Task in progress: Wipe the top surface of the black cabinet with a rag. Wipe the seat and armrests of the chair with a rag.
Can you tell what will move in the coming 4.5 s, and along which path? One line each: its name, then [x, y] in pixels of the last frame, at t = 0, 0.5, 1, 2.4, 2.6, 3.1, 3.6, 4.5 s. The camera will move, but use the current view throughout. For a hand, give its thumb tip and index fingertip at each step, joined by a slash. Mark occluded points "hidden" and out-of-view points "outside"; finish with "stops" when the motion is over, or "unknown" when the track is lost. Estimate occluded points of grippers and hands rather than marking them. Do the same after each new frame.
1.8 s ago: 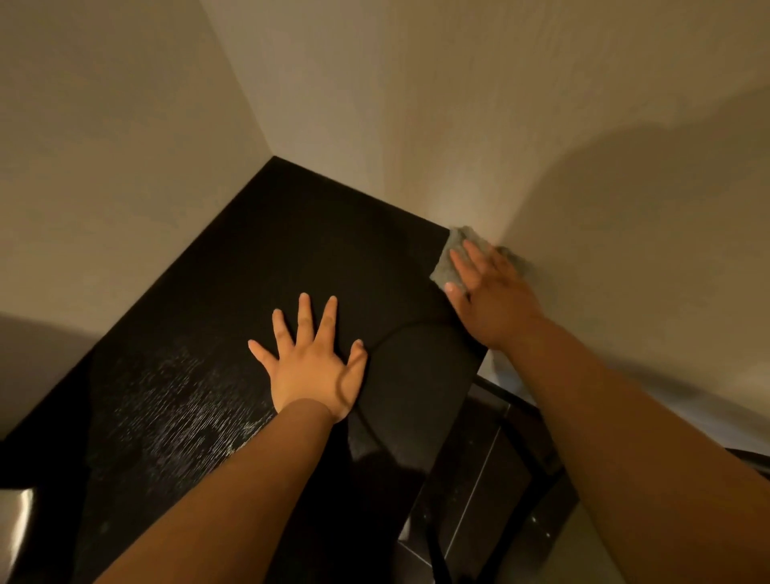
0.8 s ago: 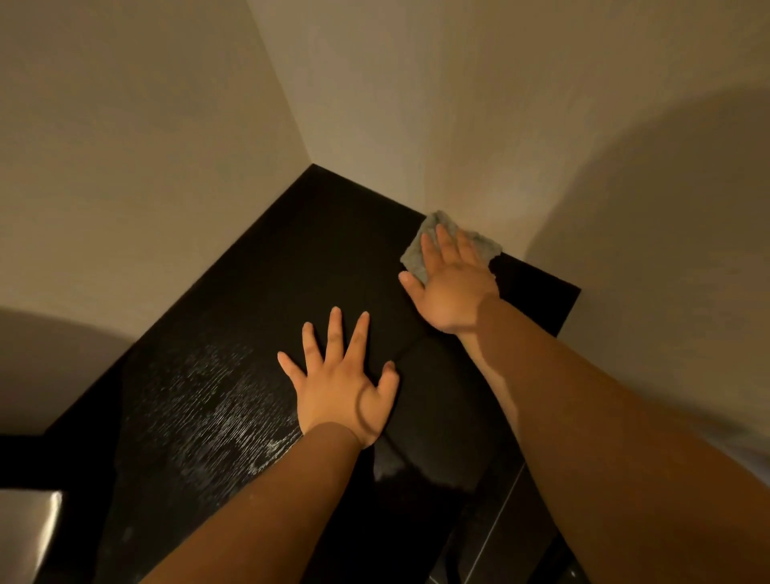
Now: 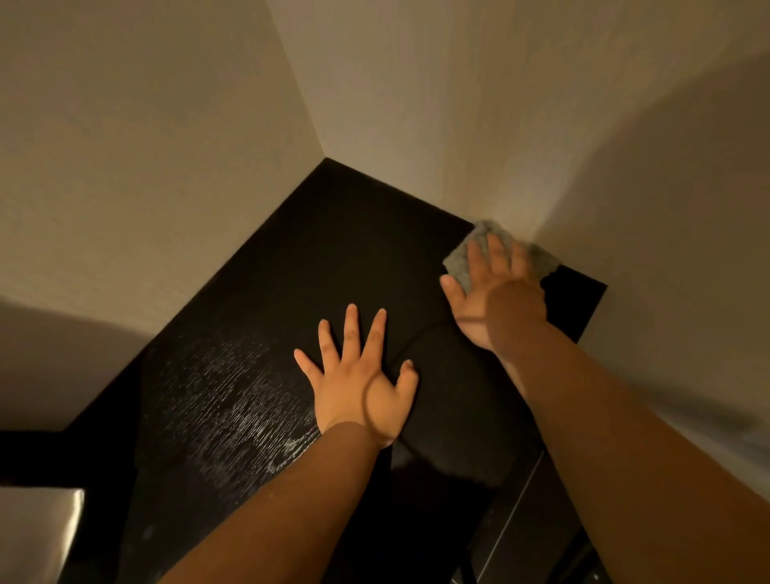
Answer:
small gray rag: [491, 254] [545, 279] [486, 416] outside outside outside outside outside
left hand: [409, 357]/[379, 306] [408, 357]/[377, 307] [410, 358]/[379, 310] outside/[449, 532] outside outside outside outside
right hand: [448, 274]/[475, 239] [531, 300]/[531, 275] [474, 458]/[477, 413] outside outside outside outside outside

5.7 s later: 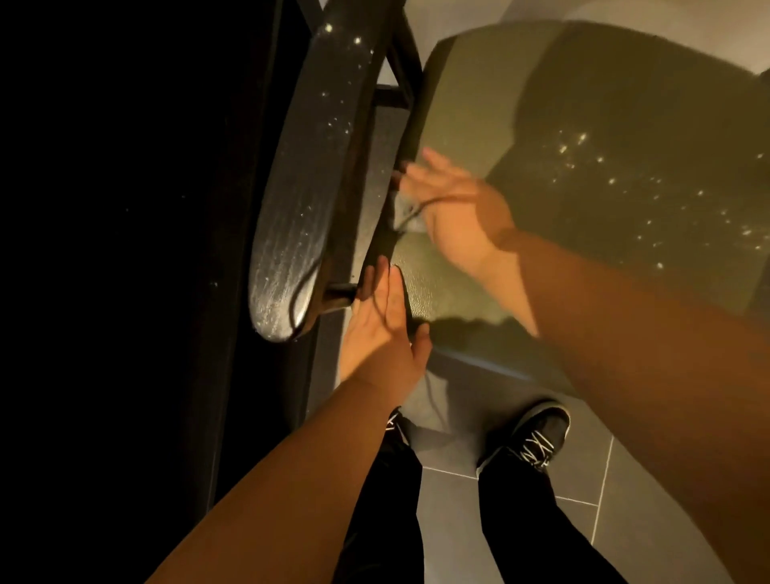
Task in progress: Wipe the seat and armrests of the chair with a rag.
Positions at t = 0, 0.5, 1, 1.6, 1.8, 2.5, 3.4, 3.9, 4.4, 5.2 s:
small gray rag: [411, 210] [437, 246] [469, 242] [474, 231] [478, 230] [482, 232] [473, 288] [474, 274] [462, 242] [437, 222]
left hand: [418, 325]/[387, 271] [420, 320]/[387, 265] [414, 290]/[390, 235] [419, 281]/[389, 230] [420, 282]/[391, 230] [417, 282]/[389, 231] [417, 283]/[389, 231] [418, 283]/[391, 231] [419, 249]/[396, 199] [419, 253]/[387, 203]
right hand: [428, 203]/[414, 158] [433, 264]/[434, 240] [463, 219]/[483, 220] [475, 202]/[496, 206] [468, 211]/[507, 187] [485, 257]/[505, 258] [453, 307]/[489, 262] [485, 270]/[482, 232] [473, 230]/[477, 217] [443, 229]/[452, 216]

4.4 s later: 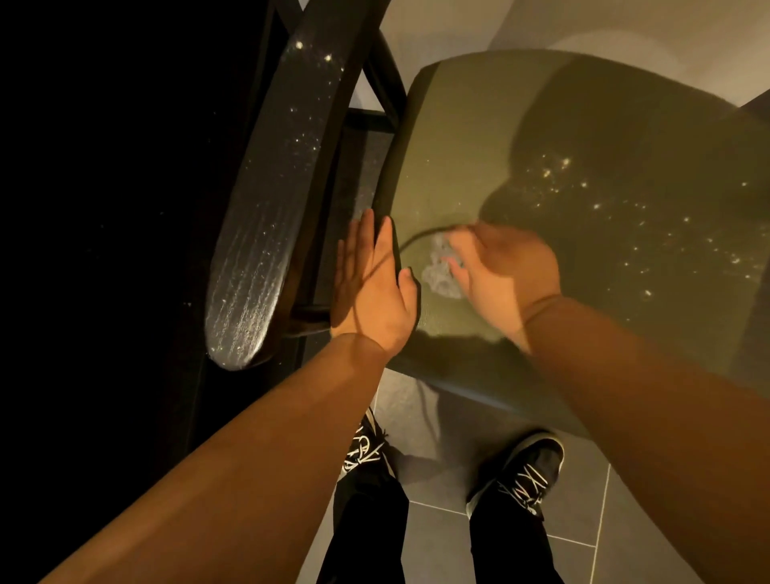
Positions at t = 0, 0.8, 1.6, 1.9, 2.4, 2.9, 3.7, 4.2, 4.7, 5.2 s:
small gray rag: [445, 265] [420, 244] [381, 196] [381, 145] [445, 122] [469, 138] [433, 277] [448, 327] [493, 303] [481, 340]
left hand: [401, 271]/[378, 220] [401, 275]/[370, 224] [407, 279]/[372, 222] [406, 276]/[372, 224] [409, 276]/[372, 222] [407, 276]/[373, 226] [409, 279]/[374, 223] [408, 277]/[386, 222] [423, 286]/[407, 227] [420, 281]/[406, 228]
right hand: [456, 253]/[460, 240] [425, 251]/[435, 238] [395, 215]/[397, 201] [405, 142]/[406, 130] [452, 109]/[461, 108] [487, 129]/[502, 115] [440, 282]/[466, 278] [454, 338]/[483, 330] [503, 303]/[527, 318] [467, 368]/[476, 356]

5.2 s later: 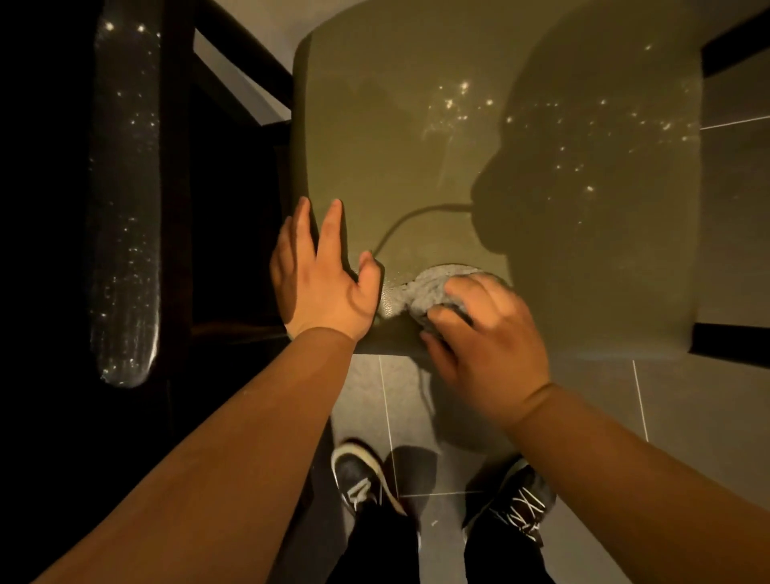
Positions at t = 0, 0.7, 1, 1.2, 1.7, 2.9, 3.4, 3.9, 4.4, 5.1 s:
small gray rag: [438, 293] [425, 277] [419, 281] [419, 281] [426, 273] [425, 253] [499, 253] [466, 274] [460, 276] [505, 279]
left hand: [361, 254]/[329, 204] [359, 253]/[329, 205] [358, 244]/[329, 198] [359, 249]/[330, 201] [371, 264]/[370, 227] [350, 263]/[365, 226] [350, 258]/[366, 225] [348, 259]/[364, 224] [355, 255]/[362, 223] [373, 261]/[371, 234]
right hand: [433, 325]/[440, 311] [429, 323]/[419, 275] [418, 285]/[431, 282] [422, 291]/[424, 261] [421, 296]/[444, 223] [428, 274]/[412, 233] [521, 271]/[500, 225] [486, 304]/[461, 278] [485, 303]/[466, 271] [524, 301]/[509, 269]

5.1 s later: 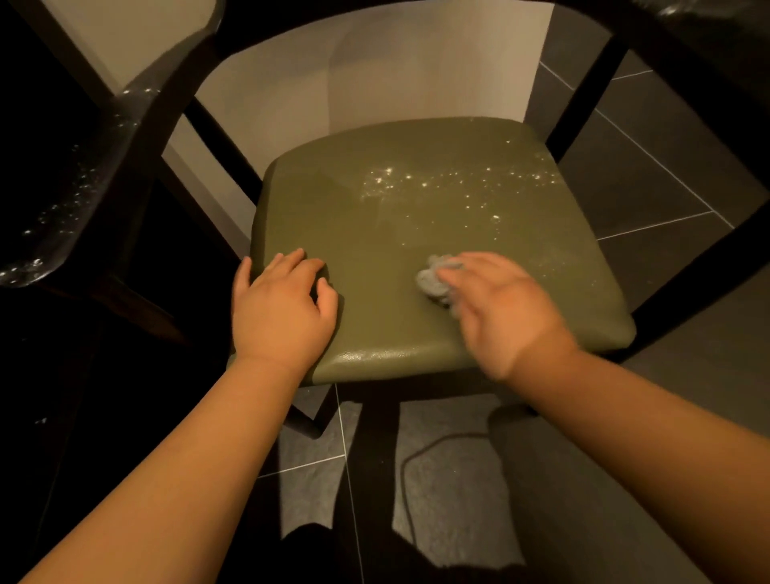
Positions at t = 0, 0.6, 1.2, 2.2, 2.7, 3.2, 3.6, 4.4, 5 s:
small gray rag: [440, 281] [459, 285] [508, 280] [487, 259] [510, 245] [542, 278] [535, 273] [527, 279] [448, 268]
left hand: [319, 280]/[320, 270] [422, 280]/[397, 241] [418, 283]/[397, 246] [415, 283]/[397, 250] [414, 281]/[397, 248] [415, 283]/[397, 250] [414, 283]/[396, 250] [415, 282]/[398, 249] [381, 262]/[370, 236]
right hand: [462, 297]/[443, 273] [466, 305]/[451, 291] [514, 289]/[519, 289] [509, 283]/[485, 248] [521, 258]/[505, 231] [561, 335]/[541, 285] [541, 310]/[527, 263] [547, 312]/[527, 273] [435, 282]/[419, 253]

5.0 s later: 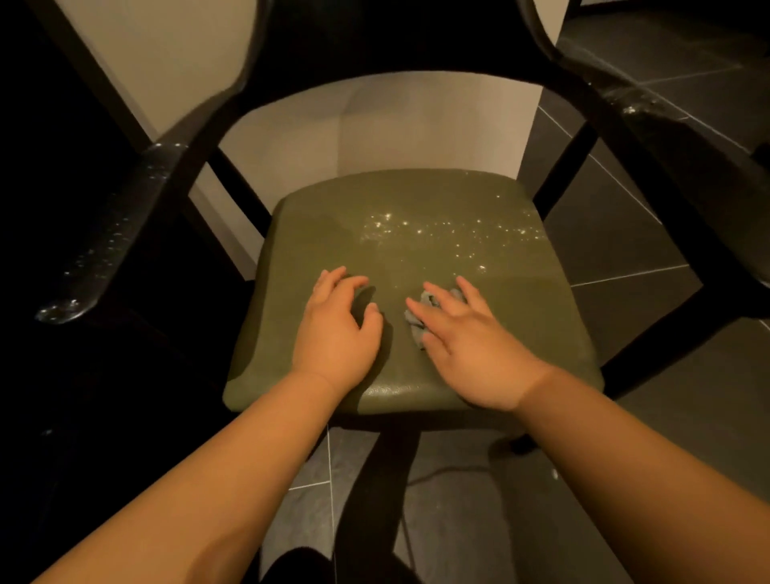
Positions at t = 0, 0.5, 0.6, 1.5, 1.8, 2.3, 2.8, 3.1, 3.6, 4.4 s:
small gray rag: [433, 313] [438, 342] [415, 334] [380, 284] [401, 289] [417, 284] [442, 280] [379, 293] [391, 262] [362, 257]
left hand: [372, 304]/[364, 278] [326, 297]/[308, 267] [327, 298]/[309, 268] [326, 298]/[307, 268] [324, 297]/[307, 268] [322, 298]/[307, 271] [323, 298]/[315, 277] [349, 267]/[326, 242] [345, 278]/[318, 250] [344, 276]/[318, 253]
right hand: [419, 327]/[408, 297] [428, 325]/[410, 312] [395, 319]/[391, 311] [370, 278]/[385, 265] [398, 250]/[408, 258] [409, 243]/[421, 254] [435, 251]/[449, 260] [370, 269]/[381, 274] [377, 269]/[391, 266] [350, 253]/[366, 255]

